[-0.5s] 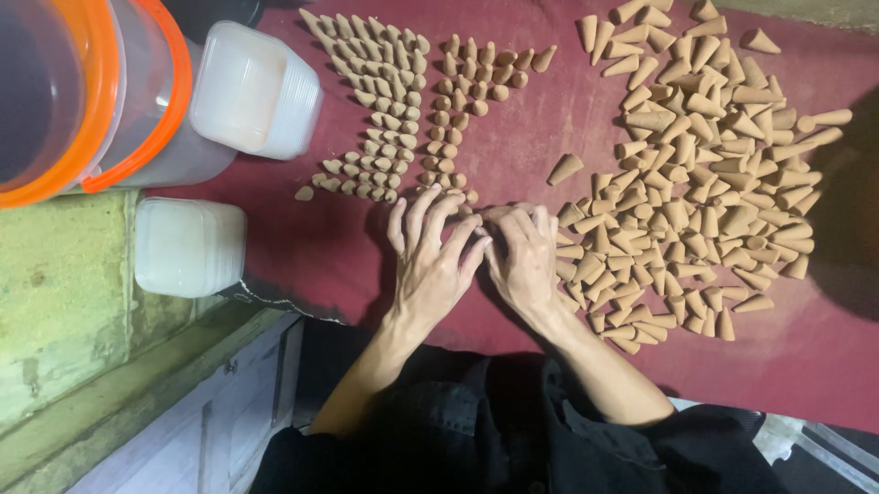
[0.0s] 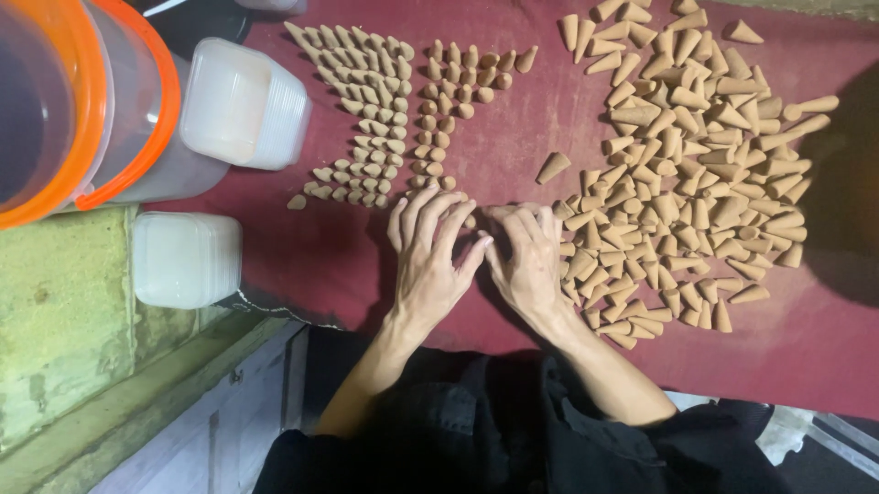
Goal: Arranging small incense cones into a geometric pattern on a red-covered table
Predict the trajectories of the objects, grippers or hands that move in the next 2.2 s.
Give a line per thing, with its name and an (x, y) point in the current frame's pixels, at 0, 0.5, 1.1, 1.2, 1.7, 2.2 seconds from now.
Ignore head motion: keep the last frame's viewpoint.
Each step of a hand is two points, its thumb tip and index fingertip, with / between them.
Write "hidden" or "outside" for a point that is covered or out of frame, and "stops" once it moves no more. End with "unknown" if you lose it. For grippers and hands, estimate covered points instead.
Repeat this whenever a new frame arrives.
tan incense cone: (482, 235) (458, 223) stops
tan incense cone: (468, 221) (465, 204) stops
left hand: (490, 235)/(474, 204) (592, 238)/(586, 194) (707, 236)/(720, 204) (709, 224)/(717, 194) (670, 200)/(681, 175) (734, 228)/(753, 207)
right hand: (483, 235)/(486, 214) (585, 232)/(594, 217) (709, 232)/(731, 225) (718, 235)/(738, 226) (771, 259)/(780, 259) (770, 239)/(821, 230)

